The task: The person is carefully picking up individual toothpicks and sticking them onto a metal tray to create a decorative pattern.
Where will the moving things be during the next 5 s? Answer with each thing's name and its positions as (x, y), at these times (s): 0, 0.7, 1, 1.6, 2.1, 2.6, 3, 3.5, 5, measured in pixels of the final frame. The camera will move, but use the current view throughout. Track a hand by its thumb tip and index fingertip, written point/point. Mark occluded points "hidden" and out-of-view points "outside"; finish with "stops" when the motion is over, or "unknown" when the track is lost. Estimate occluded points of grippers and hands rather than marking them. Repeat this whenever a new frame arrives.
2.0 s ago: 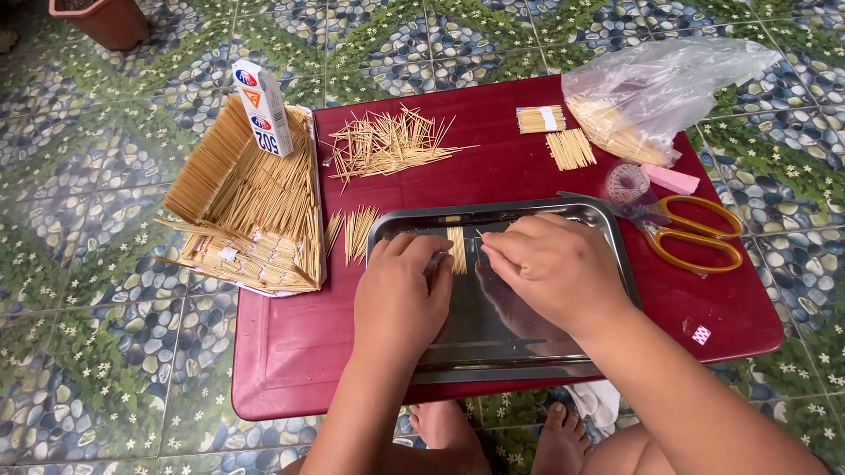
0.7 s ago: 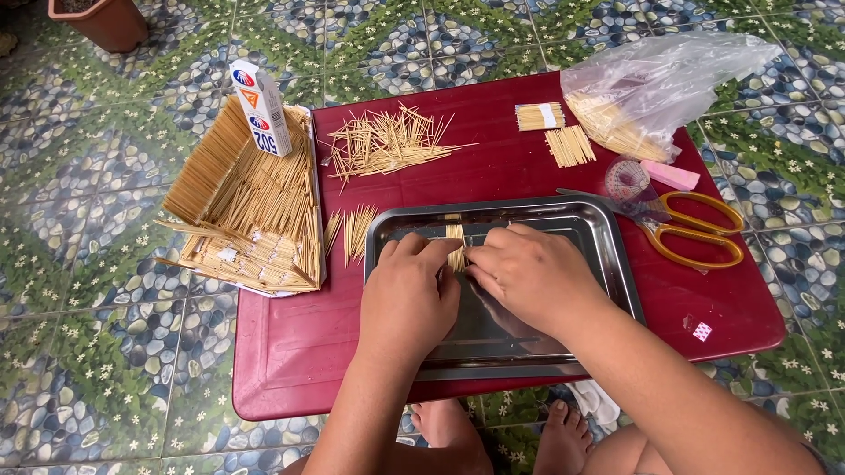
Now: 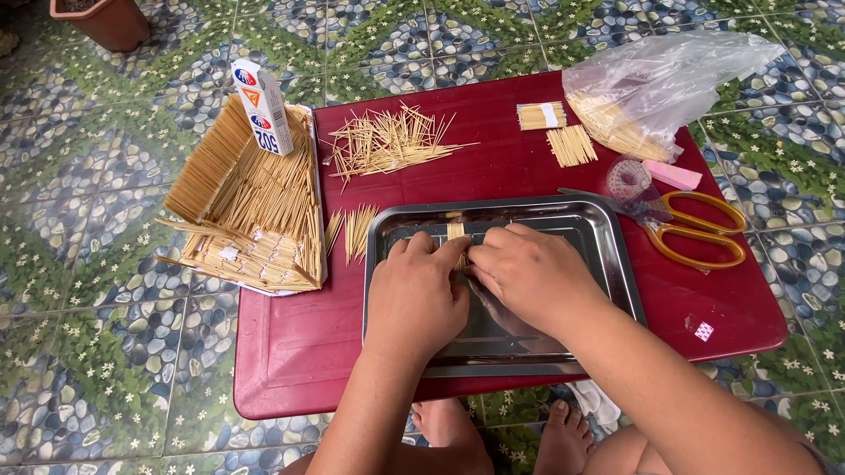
left hand: (451, 280)/(462, 244) (453, 281)/(461, 242) (453, 280)/(459, 241) (455, 280)/(461, 242) (456, 282)/(459, 238) (460, 268)/(457, 233) (462, 265)/(461, 233) (458, 270)/(459, 232) (447, 263)/(461, 232)
right hand: (469, 265)/(493, 275) (470, 265)/(494, 274) (472, 264)/(495, 273) (472, 265)/(496, 275) (490, 276)/(491, 276) (496, 285)/(487, 280) (500, 288)/(488, 276) stops

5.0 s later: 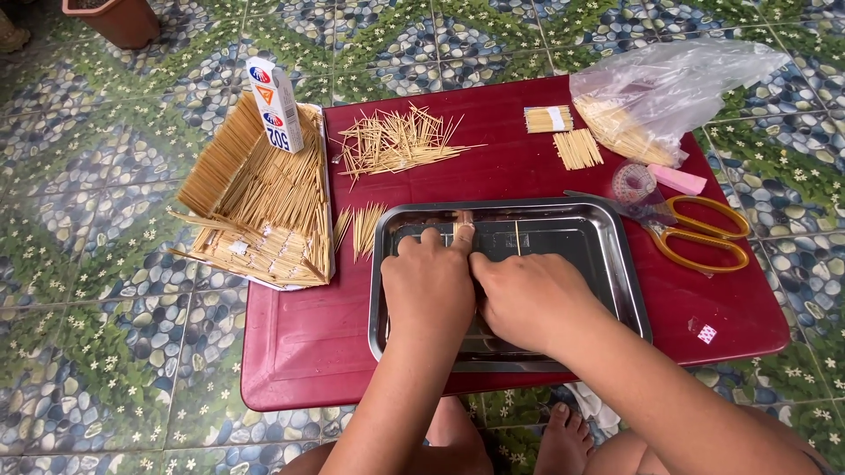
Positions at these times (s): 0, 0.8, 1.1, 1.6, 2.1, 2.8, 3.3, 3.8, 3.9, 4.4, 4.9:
small bunch of toothpicks: (360, 230) (360, 230) (360, 230) hidden hidden (387, 209) (485, 242) (494, 238) (493, 238) (487, 241) (488, 244)
left hand: (452, 261)/(466, 232) (384, 274)/(382, 235) (382, 284)/(384, 247) (367, 220)/(366, 226) (348, 234)/(359, 240) (382, 229)/(381, 209) (480, 265)/(470, 236) (484, 262)/(469, 243) (487, 264)/(472, 242) (484, 264)/(467, 229) (481, 267)/(465, 230)
right hand: (506, 289)/(487, 271) (498, 286)/(478, 273) (537, 224)/(517, 209) (535, 218)/(518, 206) (541, 214)/(522, 202) (540, 219)/(521, 206) (499, 230)/(488, 230) (490, 244)/(496, 263) (490, 244)/(496, 265) (481, 305)/(487, 207) (480, 304)/(479, 214)

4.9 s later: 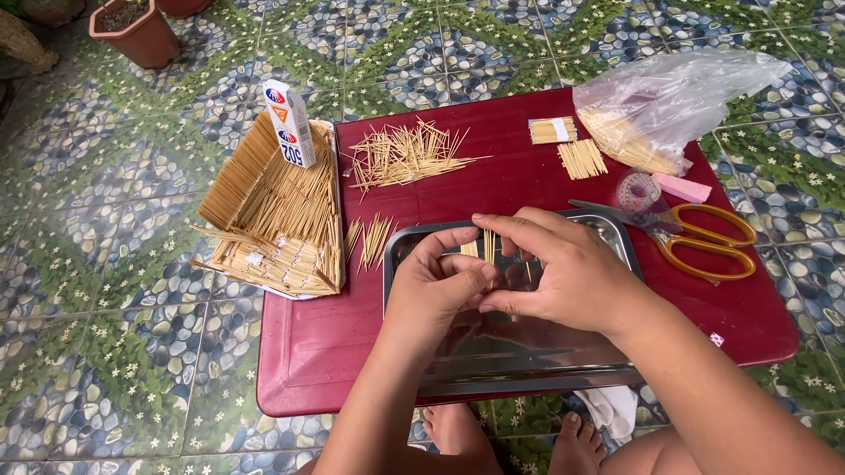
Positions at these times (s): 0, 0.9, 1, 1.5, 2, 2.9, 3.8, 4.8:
small bunch of toothpicks: (490, 249) (483, 260) (482, 260) (480, 256) (470, 259) (452, 265) (453, 272) (456, 271)
single wooden toothpick: hidden hidden hidden (489, 259) (505, 246) (495, 243) (500, 264) (506, 290)
left hand: (484, 272)/(468, 236) (508, 284)/(486, 236) (506, 282)/(486, 238) (503, 275)/(490, 246) (417, 232)/(428, 230) (489, 268)/(488, 273) (500, 284)/(497, 282) (504, 287)/(499, 287)
right hand: (482, 308)/(480, 220) (486, 267)/(484, 271) (491, 257)/(484, 264) (496, 253)/(489, 259) (525, 221)/(520, 225) (495, 254)/(491, 257) (505, 258)/(501, 259) (501, 265)/(496, 268)

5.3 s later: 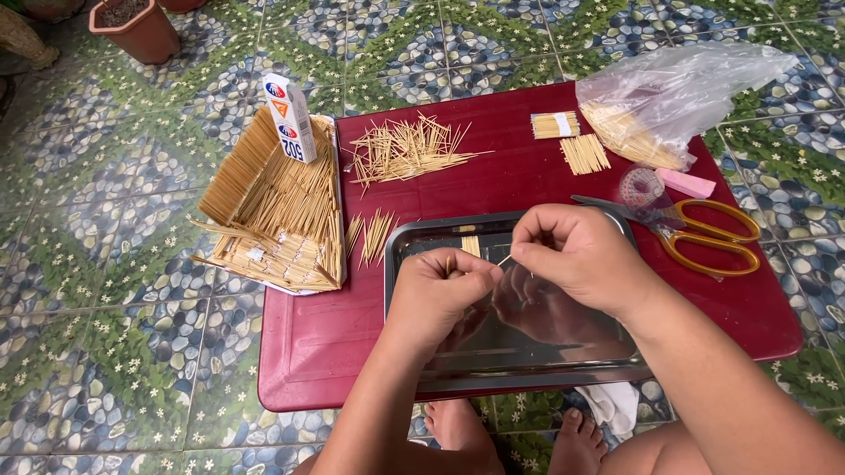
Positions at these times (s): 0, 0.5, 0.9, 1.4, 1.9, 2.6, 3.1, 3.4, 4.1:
single wooden toothpick: (504, 260) (507, 287) (500, 272) (500, 261) (503, 266) (500, 265) (497, 272) (496, 268) (489, 247)
left hand: (498, 280)/(493, 277) (500, 276)/(497, 279) (501, 286)/(498, 286) (496, 290)/(496, 286) (489, 282)/(490, 279) (497, 288)/(494, 288) (490, 278)/(483, 275) (488, 278)/(485, 268) (465, 270)/(462, 247)
right hand: (517, 256)/(517, 258) (502, 267)/(495, 268) (499, 260)/(496, 262) (511, 233)/(508, 238) (513, 268)/(515, 270) (516, 236)/(511, 239) (511, 275)/(507, 269) (511, 271)/(511, 270) (504, 242)/(517, 265)

